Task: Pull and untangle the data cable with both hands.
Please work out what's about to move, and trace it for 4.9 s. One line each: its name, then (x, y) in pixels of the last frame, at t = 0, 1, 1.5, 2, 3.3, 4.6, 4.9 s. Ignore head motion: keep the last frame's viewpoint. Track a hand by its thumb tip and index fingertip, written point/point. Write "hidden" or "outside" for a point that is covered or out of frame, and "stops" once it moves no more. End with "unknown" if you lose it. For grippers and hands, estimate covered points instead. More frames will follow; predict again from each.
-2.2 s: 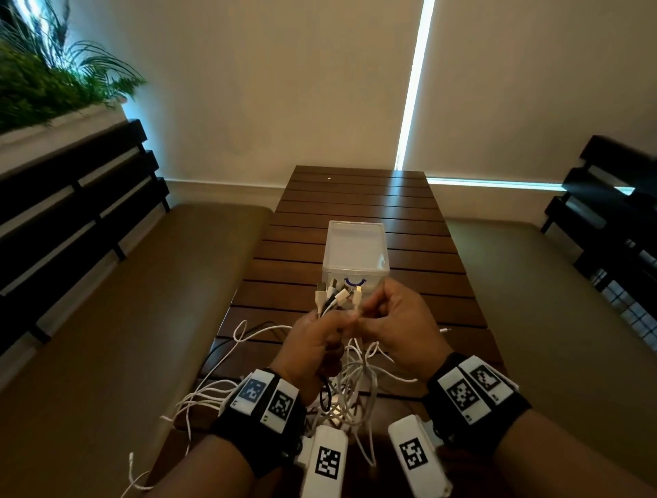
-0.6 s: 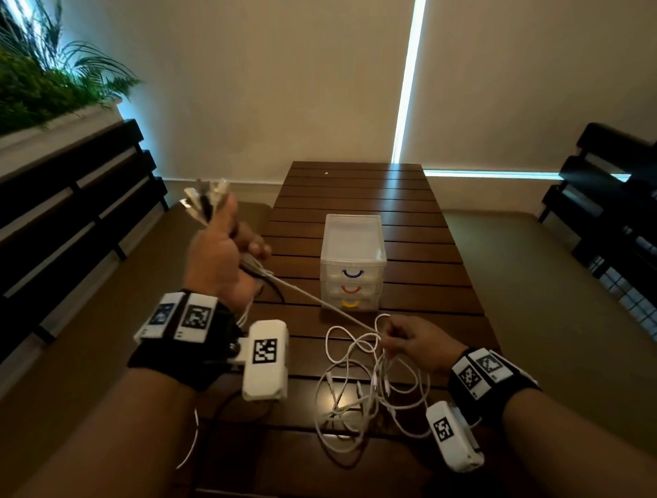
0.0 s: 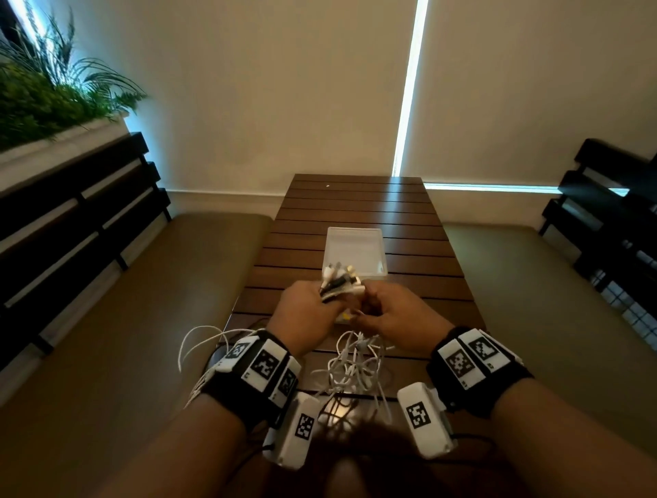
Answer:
bundle of white and black data cables: (339, 290) (339, 299) (306, 276) (339, 288) (304, 249) (218, 213) (240, 216)
left hand: (351, 292)/(348, 308) (342, 312)/(337, 324) (317, 286)/(315, 298) (350, 298)/(346, 311) (322, 252)/(321, 265) (241, 207)/(242, 231) (259, 211)/(259, 233)
right hand: (347, 318)/(348, 312) (348, 319)/(342, 316) (358, 336)/(359, 338) (375, 341)/(375, 337) (357, 346)/(361, 328) (395, 368)/(392, 351) (343, 330)/(336, 317)

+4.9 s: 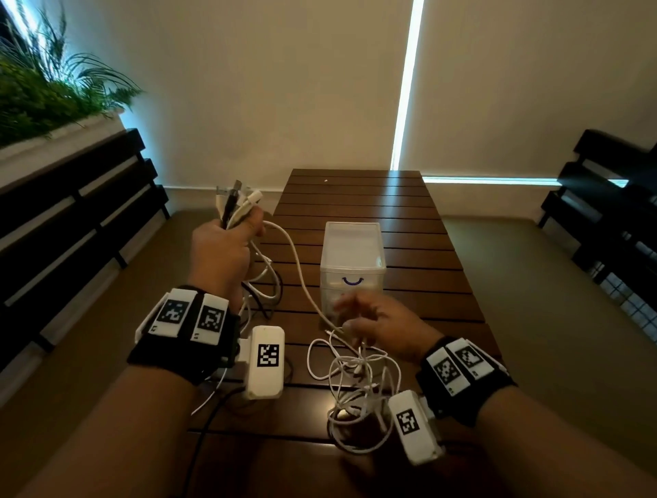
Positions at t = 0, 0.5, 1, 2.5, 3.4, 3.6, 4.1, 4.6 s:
bundle of white and black data cables: (236, 211) (288, 246) (297, 249) (289, 299) (293, 293) (296, 296) (294, 299) (293, 285)
left hand: (256, 205)/(255, 227) (314, 251)/(304, 255) (309, 259)/(309, 270) (300, 307)/(298, 317) (305, 305)/(292, 323) (306, 308)/(293, 325) (307, 307)/(299, 326) (324, 283)/(323, 303)
right hand: (342, 324)/(335, 311) (338, 295)/(340, 302) (345, 322)/(345, 320) (385, 375)/(372, 373) (393, 358)/(394, 336) (397, 363)/(390, 348) (380, 347)/(384, 354) (339, 350)/(336, 346)

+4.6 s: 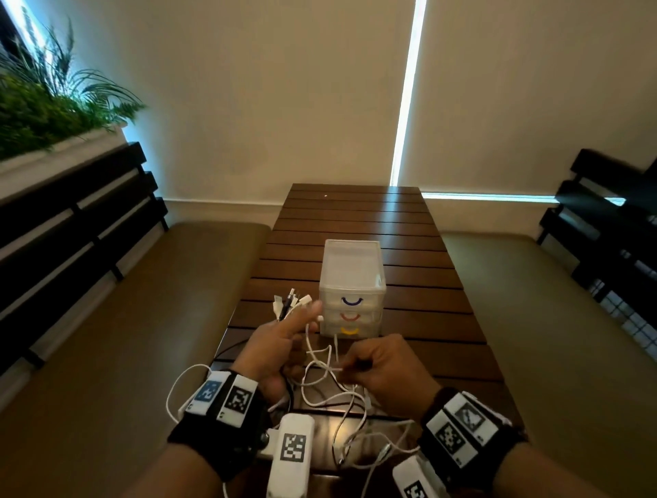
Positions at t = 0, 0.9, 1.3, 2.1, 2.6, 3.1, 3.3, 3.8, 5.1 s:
bundle of white and black data cables: (292, 309) (180, 237) (320, 294) (304, 289) (258, 264) (252, 263) (313, 298) (308, 284) (191, 249)
left hand: (324, 307)/(322, 328) (209, 235)/(206, 272) (338, 300)/(328, 316) (320, 297)/(310, 299) (278, 270)/(272, 272) (274, 273)/(259, 269) (325, 307)/(319, 315) (316, 299)/(314, 304) (214, 258)/(194, 263)
right hand: (338, 378)/(335, 373) (371, 352)/(378, 360) (330, 306)/(327, 309) (321, 306)/(319, 306) (348, 351)/(349, 346) (351, 315)/(356, 317) (334, 301)/(337, 302) (341, 334)/(343, 334) (306, 449)/(301, 450)

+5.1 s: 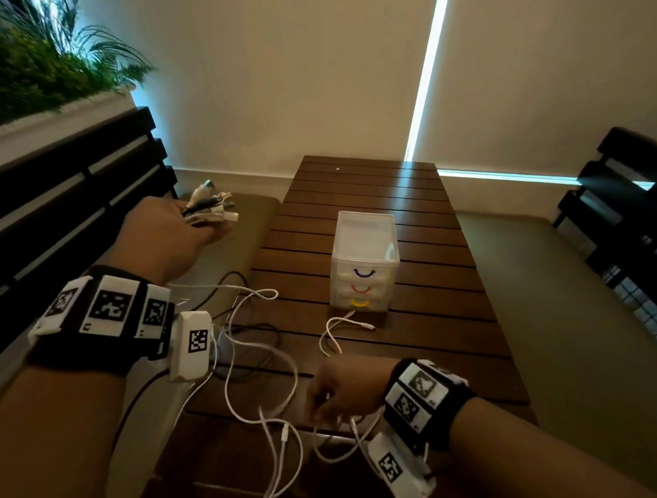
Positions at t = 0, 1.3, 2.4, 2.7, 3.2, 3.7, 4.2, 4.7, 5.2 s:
bundle of white and black data cables: (207, 209) (298, 275) (248, 219) (247, 211) (240, 190) (197, 161) (340, 259) (286, 219) (219, 204)
left hand: (230, 219)/(210, 225) (331, 274)/(319, 294) (270, 213)/(262, 261) (270, 204)/(269, 247) (266, 180)/(271, 232) (224, 151)/(227, 196) (355, 278)/(346, 284) (301, 231)/(290, 243) (254, 217)/(220, 235)
right hand: (317, 409)/(312, 410) (334, 331)/(326, 330) (327, 316)/(331, 316) (346, 333)/(341, 332) (357, 312)/(354, 300) (381, 328)/(383, 330) (356, 283)/(338, 283) (353, 322)/(358, 332) (365, 348)/(354, 351)

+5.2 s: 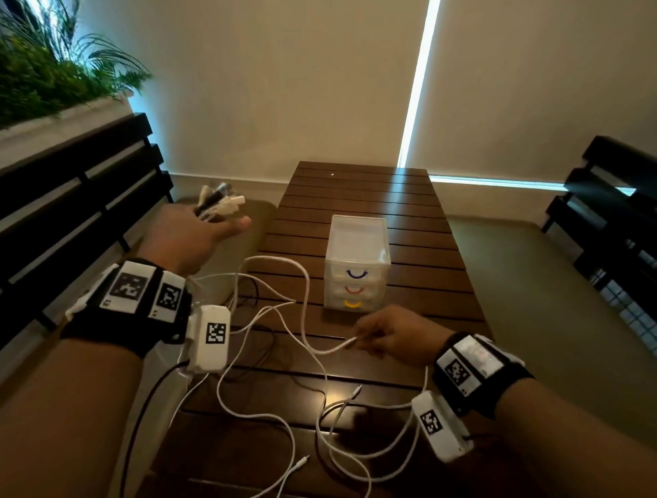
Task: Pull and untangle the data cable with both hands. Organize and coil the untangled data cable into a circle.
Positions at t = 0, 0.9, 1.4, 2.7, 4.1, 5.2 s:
bundle of white and black data cables: (218, 206) (284, 261) (329, 278) (319, 249) (257, 187) (349, 198)
left hand: (251, 219)/(219, 236) (300, 267)/(295, 289) (352, 295)/(347, 299) (347, 255)/(336, 268) (276, 206)/(257, 212) (379, 205)/(372, 219)
right hand: (357, 345)/(346, 348) (356, 356)/(352, 353) (347, 283)/(349, 267) (352, 262)/(354, 271) (372, 315)/(377, 328) (354, 221)/(351, 246)

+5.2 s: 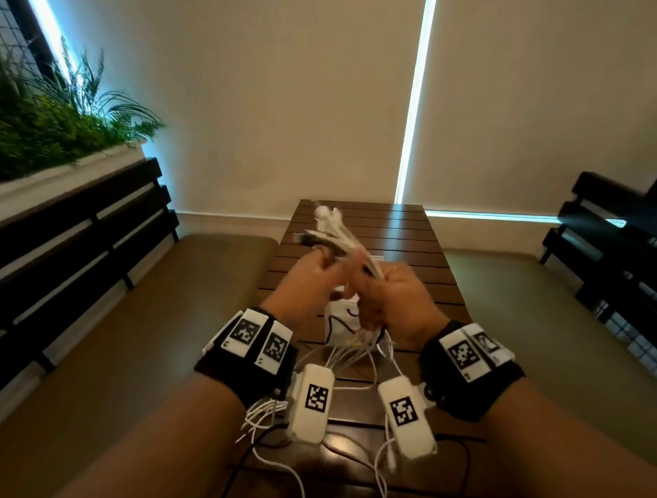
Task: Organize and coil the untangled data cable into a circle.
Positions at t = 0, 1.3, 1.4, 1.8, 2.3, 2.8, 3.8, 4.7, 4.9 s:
bundle of white and black data cables: (344, 246) (464, 302) (450, 307) (397, 255) (357, 282) (349, 305) (347, 301) (332, 233) (343, 232)
left hand: (371, 254)/(367, 265) (377, 400)/(360, 362) (397, 368)/(372, 301) (413, 335)/(411, 309) (373, 255)/(388, 286) (319, 228)/(324, 265) (363, 343)/(361, 312) (315, 228)/(314, 231) (306, 242)/(306, 244)
right hand: (350, 268)/(347, 291) (463, 234)/(456, 256) (441, 243)/(437, 265) (388, 255)/(379, 279) (345, 309)/(337, 308) (357, 357)/(365, 360) (352, 318)/(339, 306) (379, 326)/(383, 321) (426, 250)/(428, 253)

